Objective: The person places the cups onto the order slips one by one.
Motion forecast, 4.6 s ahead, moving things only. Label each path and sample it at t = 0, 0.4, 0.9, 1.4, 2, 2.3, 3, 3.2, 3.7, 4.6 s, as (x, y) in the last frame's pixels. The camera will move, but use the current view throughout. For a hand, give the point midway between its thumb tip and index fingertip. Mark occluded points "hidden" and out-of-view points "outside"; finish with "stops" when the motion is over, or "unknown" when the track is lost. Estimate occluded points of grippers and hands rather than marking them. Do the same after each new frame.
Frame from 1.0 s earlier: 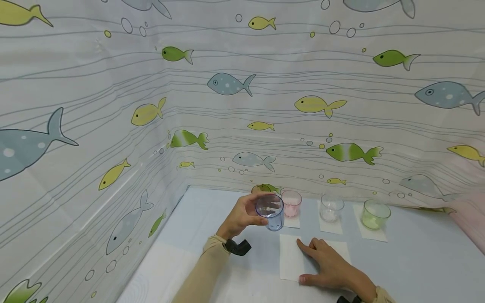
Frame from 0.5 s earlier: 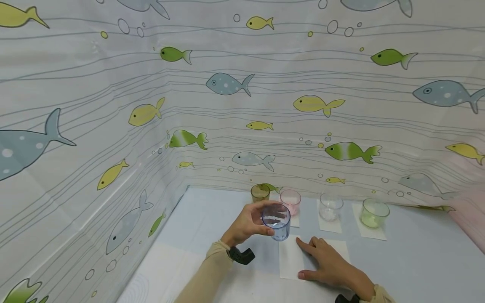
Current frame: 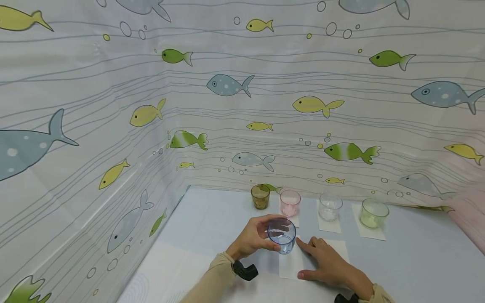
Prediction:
blue translucent cup: (282, 235) (285, 242) (292, 252) stops
left hand: (280, 233) (284, 240) (290, 251) (290, 252) (291, 253) (291, 253) (290, 254) (290, 254) (268, 222) (252, 200)
right hand: (293, 259) (294, 260) (295, 263) (295, 263) (295, 264) (298, 256) (338, 261) stops

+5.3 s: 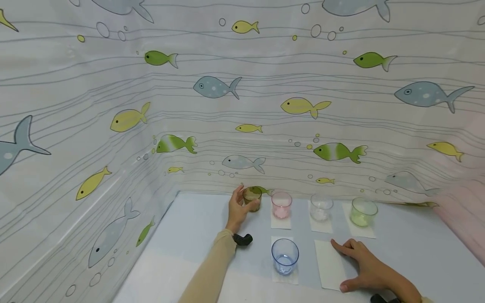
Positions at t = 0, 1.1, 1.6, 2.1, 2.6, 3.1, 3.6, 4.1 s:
brown translucent cup: (252, 199) (250, 190) (277, 193) (324, 226) (342, 244) (336, 256) stops
left hand: (245, 194) (247, 186) (273, 189) (323, 222) (341, 243) (340, 253) stops
right hand: (332, 263) (331, 264) (332, 264) (333, 265) (333, 265) (338, 271) (334, 273) (334, 273)

